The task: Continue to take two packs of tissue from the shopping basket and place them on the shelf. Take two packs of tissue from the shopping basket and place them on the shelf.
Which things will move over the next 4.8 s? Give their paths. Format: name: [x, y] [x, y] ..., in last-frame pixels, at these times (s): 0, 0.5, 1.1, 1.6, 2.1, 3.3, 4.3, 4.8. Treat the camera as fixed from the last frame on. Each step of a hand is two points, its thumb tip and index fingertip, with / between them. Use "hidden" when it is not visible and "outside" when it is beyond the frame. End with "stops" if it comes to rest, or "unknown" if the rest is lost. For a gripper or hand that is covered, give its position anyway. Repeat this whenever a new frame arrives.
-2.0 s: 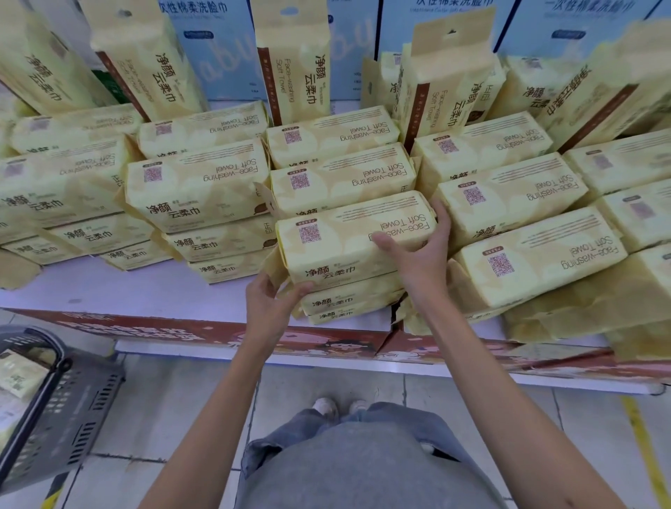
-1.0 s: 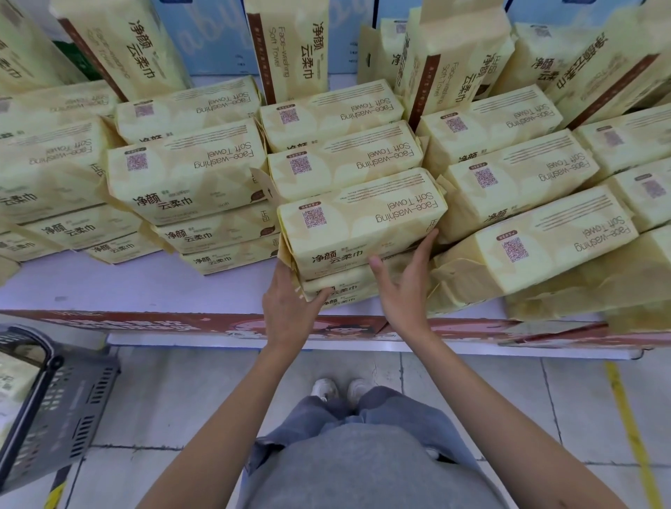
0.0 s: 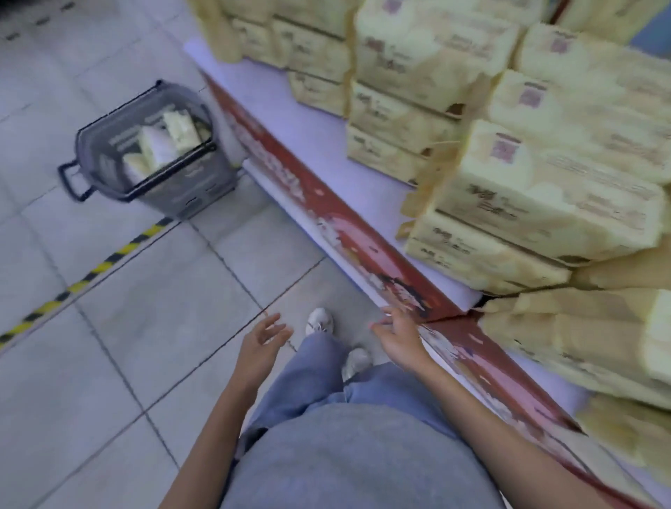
yellow soft towel pack: [182, 131] [182, 131] [182, 131] [182, 131] [182, 131] [142, 82] [83, 20] [95, 79]
yellow soft towel pack: [157, 147] [157, 147] [157, 147] [157, 147] [157, 147] [107, 112] [18, 51] [53, 48]
left hand: [283, 334]/[278, 320] [142, 305]/[146, 304] [66, 147]/[75, 153] [33, 113]/[40, 118] [102, 121]/[106, 129] [105, 109]/[98, 125] [8, 49]/[11, 65] [35, 50]/[55, 54]
right hand: [363, 322]/[373, 309] [219, 251]/[227, 242] [156, 142]/[163, 141] [100, 81]/[112, 86] [148, 110]/[163, 107] [120, 84]/[164, 78] [58, 24]/[107, 17] [68, 84]/[118, 88]

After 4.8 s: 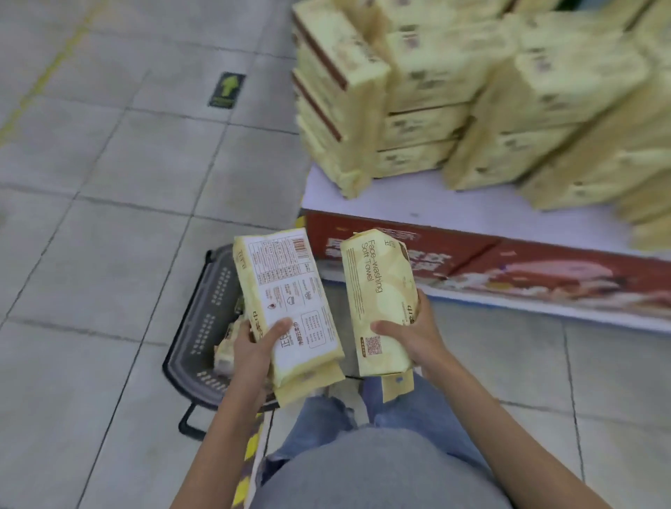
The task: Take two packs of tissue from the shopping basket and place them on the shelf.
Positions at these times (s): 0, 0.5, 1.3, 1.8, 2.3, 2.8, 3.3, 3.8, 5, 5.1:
yellow soft towel pack: [380, 302] outside outside outside outside outside outside stops
yellow soft towel pack: [287, 304] [478, 324] [592, 287] [567, 260] [503, 260] [507, 258] [523, 248] [584, 217] [584, 207] [589, 204]
left hand: [295, 321]/[280, 309] [501, 347]/[476, 325] [635, 296]/[604, 284] [637, 260]/[583, 256] [552, 264]/[537, 251] [580, 252]/[525, 253] [591, 251]/[553, 244] outside/[625, 185] outside/[615, 174] outside/[623, 168]
right hand: [374, 328]/[408, 293] [583, 419]/[610, 399] outside outside/[665, 275] [616, 224]/[604, 234] [593, 203]/[583, 223] [628, 206]/[604, 229] outside/[662, 179] outside outside

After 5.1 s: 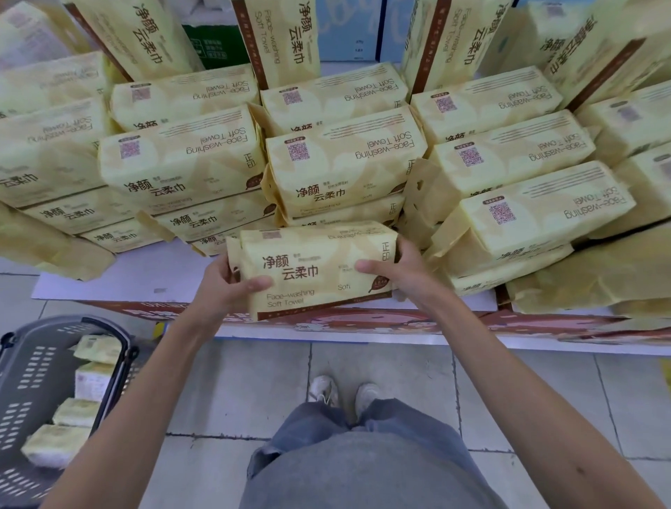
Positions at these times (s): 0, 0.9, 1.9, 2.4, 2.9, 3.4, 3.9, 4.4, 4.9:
yellow soft towel pack: [318, 270] [346, 252] [354, 240] stops
left hand: [272, 285]/[264, 253] [312, 287]/[278, 235] [317, 289]/[257, 261] [309, 416]/[295, 399] outside outside outside outside [67, 433]/[51, 466]
right hand: [356, 265]/[367, 238] [372, 240]/[394, 239] [377, 283]/[386, 277] [376, 379]/[370, 366] [263, 467]/[259, 449] [115, 493]/[114, 481] [8, 452]/[20, 441] outside/[12, 393] [104, 390]/[122, 368]

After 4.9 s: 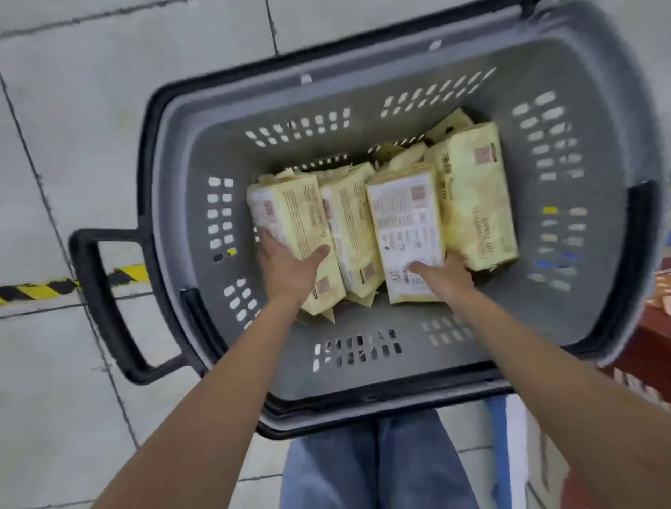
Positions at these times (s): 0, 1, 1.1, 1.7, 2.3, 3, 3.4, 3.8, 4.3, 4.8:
yellow soft towel pack: [407, 233] [426, 251] [464, 266] hidden hidden hidden hidden hidden hidden hidden
yellow soft towel pack: [297, 239] [300, 266] [273, 292] hidden hidden hidden hidden hidden hidden hidden
left hand: [325, 245]/[263, 226] [326, 282]/[255, 246] [309, 312]/[227, 259] unknown
right hand: [406, 263]/[438, 251] [429, 289]/[459, 262] [469, 327]/[495, 271] unknown

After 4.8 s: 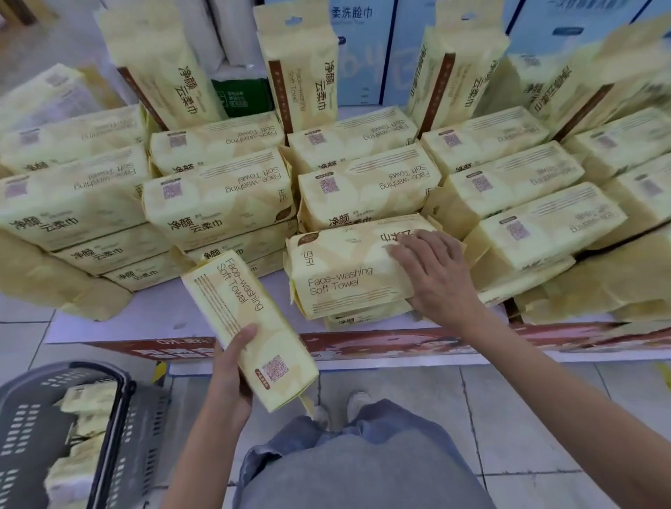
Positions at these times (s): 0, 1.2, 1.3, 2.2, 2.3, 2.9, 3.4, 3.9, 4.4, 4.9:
yellow soft towel pack: [362, 264] [367, 266] [367, 265] [383, 228] [386, 238] [390, 237] [396, 239] stops
yellow soft towel pack: [250, 330] [254, 317] [256, 314] [245, 315] [243, 319] [251, 328] [253, 327] [174, 331] [124, 366] [208, 316]
left hand: [259, 327]/[251, 312] [264, 314]/[256, 300] [267, 312]/[258, 297] [254, 314]/[245, 300] [251, 318]/[244, 302] [260, 324]/[251, 307] [267, 326]/[254, 307] [122, 341]/[173, 331] [41, 344]/[125, 348] [149, 357]/[143, 299]
right hand: [407, 276]/[392, 240] [368, 240]/[395, 269] [365, 239]/[396, 269] [384, 267]/[341, 194] [386, 269]/[340, 208] [390, 268]/[357, 206] [368, 265]/[365, 207] [234, 342]/[245, 307] [163, 342]/[162, 290] [230, 326]/[249, 280]

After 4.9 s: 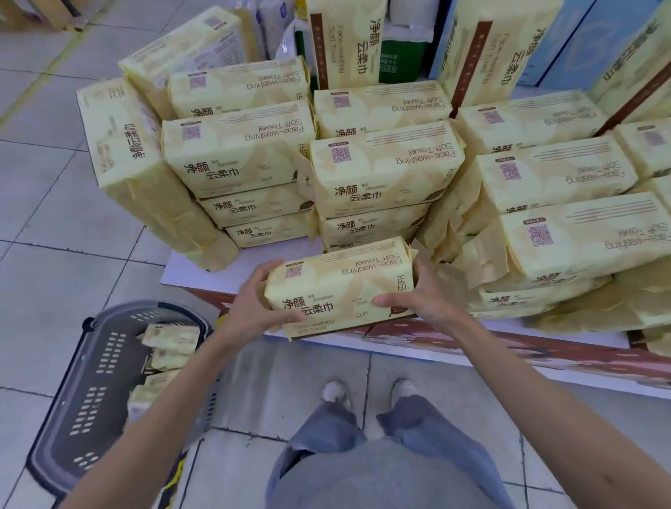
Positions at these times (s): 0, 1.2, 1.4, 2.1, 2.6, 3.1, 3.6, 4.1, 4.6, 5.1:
yellow soft towel pack: [341, 288] [375, 263] [374, 261] [374, 261] [374, 261] hidden hidden hidden hidden hidden
yellow soft towel pack: [150, 397] [150, 397] [150, 397] [150, 397] [150, 397] [150, 397] [150, 397] [163, 407] [163, 405] [135, 410]
yellow soft towel pack: [171, 337] [171, 337] [171, 337] [171, 337] [171, 337] [171, 337] [171, 337] [175, 339] [176, 346] [148, 348]
left hand: [306, 321]/[288, 261] [355, 289]/[315, 250] [331, 299]/[292, 276] outside outside [52, 428]/[54, 427] [123, 403]/[116, 421] [161, 390]/[156, 420] [161, 390]/[155, 416] [129, 407]/[123, 427]
right hand: [373, 303]/[389, 259] [395, 273]/[408, 274] [381, 308]/[382, 303] [294, 437]/[290, 425] [186, 420]/[187, 411] [122, 360]/[128, 354] [143, 351]/[149, 332] [178, 353]/[180, 324] [175, 357]/[179, 330] [146, 360]/[152, 329]

